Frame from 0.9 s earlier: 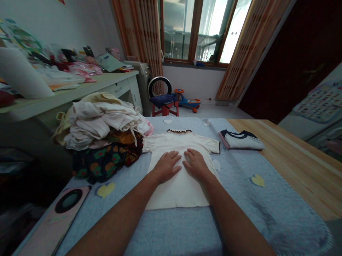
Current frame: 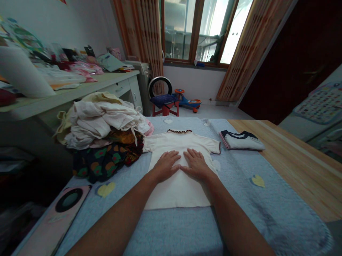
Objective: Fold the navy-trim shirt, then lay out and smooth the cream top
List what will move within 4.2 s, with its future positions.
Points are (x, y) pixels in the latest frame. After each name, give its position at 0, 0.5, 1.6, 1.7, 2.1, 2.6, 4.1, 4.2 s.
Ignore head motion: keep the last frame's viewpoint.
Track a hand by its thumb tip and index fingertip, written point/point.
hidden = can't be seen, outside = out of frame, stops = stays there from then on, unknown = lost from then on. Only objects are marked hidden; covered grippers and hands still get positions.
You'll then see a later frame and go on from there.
left hand: (180, 166)/(182, 157) (179, 166)/(181, 158) (176, 162)/(176, 153) (176, 162)/(175, 153) (176, 161)/(174, 152) (176, 161)/(180, 157) stops
right hand: (181, 167)/(184, 153) (180, 175)/(184, 154) (190, 159)/(189, 152) (190, 158)/(191, 152) (192, 157)/(194, 152) (194, 156)/(195, 152) (194, 160)/(195, 153) (194, 161)/(195, 154)

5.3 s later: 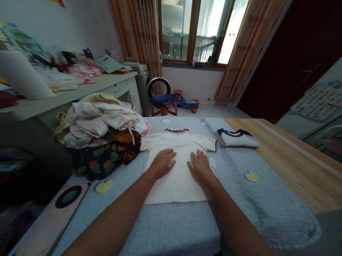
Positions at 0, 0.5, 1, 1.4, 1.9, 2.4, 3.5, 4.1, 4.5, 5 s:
left hand: (174, 161)/(177, 155) (174, 161)/(177, 155) (174, 161)/(177, 155) (174, 161)/(176, 154) (174, 161)/(176, 155) (174, 161)/(176, 155) (181, 168)/(183, 160) (183, 171)/(183, 158) (182, 170)/(183, 158) (180, 166)/(182, 159)

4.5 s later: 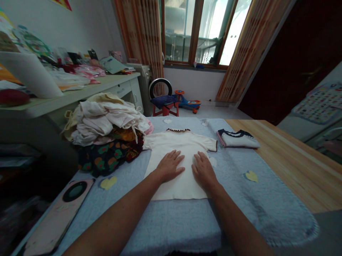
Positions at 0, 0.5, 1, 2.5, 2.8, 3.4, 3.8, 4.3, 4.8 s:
left hand: (184, 169)/(184, 157) (181, 165)/(183, 158) (179, 167)/(181, 158) (166, 168)/(169, 162) (174, 179)/(177, 168) (172, 175)/(173, 163) (171, 172)/(171, 161) (168, 169)/(168, 159) (164, 167)/(163, 157)

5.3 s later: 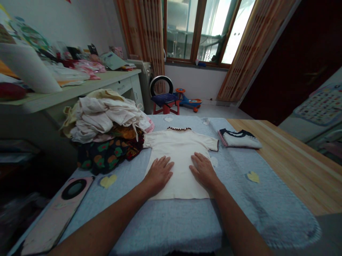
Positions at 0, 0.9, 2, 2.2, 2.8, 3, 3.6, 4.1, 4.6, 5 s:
left hand: (170, 172)/(174, 164) (169, 176)/(173, 168) (172, 168)/(171, 159) (171, 168)/(170, 159) (169, 166)/(169, 157) (169, 166)/(168, 156) (170, 167)/(169, 156) (170, 167)/(169, 157) (169, 166)/(172, 159) (170, 168)/(175, 161)
right hand: (192, 166)/(191, 157) (192, 166)/(191, 158) (192, 167)/(191, 157) (192, 166)/(191, 157) (192, 166)/(191, 157) (192, 166)/(191, 157) (192, 164)/(197, 154) (181, 164)/(180, 156) (179, 164)/(183, 153) (182, 163)/(179, 158)

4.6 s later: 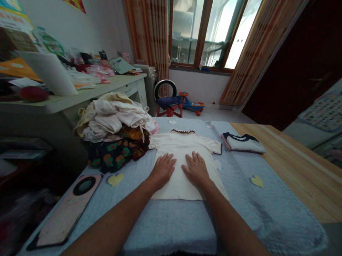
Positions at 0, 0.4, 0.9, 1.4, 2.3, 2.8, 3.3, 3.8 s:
left hand: (173, 168)/(176, 161) (174, 169)/(179, 163) (176, 172)/(179, 163) (174, 171)/(179, 163) (178, 176)/(184, 168) (183, 188)/(187, 171) (183, 192)/(187, 173) (183, 192)/(187, 173)
right hand: (183, 166)/(187, 156) (186, 164)/(183, 160) (182, 172)/(181, 161) (176, 184)/(180, 161) (178, 196)/(183, 165) (183, 194)/(187, 168) (193, 184)/(195, 169) (200, 182)/(200, 169)

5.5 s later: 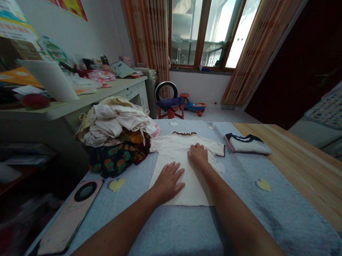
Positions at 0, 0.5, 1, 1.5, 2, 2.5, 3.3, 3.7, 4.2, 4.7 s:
left hand: (183, 185)/(184, 171) (182, 185)/(184, 171) (181, 181)/(182, 168) (181, 180)/(181, 167) (182, 171)/(182, 158) (180, 152)/(180, 145) (181, 148)/(176, 140) stops
right hand: (189, 152)/(192, 149) (190, 152)/(191, 146) (192, 152)/(196, 144) (199, 149)/(200, 145) (195, 148)/(194, 144) (189, 150)/(186, 147) (185, 152)/(187, 145) (185, 150)/(186, 144) (186, 145)/(187, 143) (183, 146)/(186, 140)

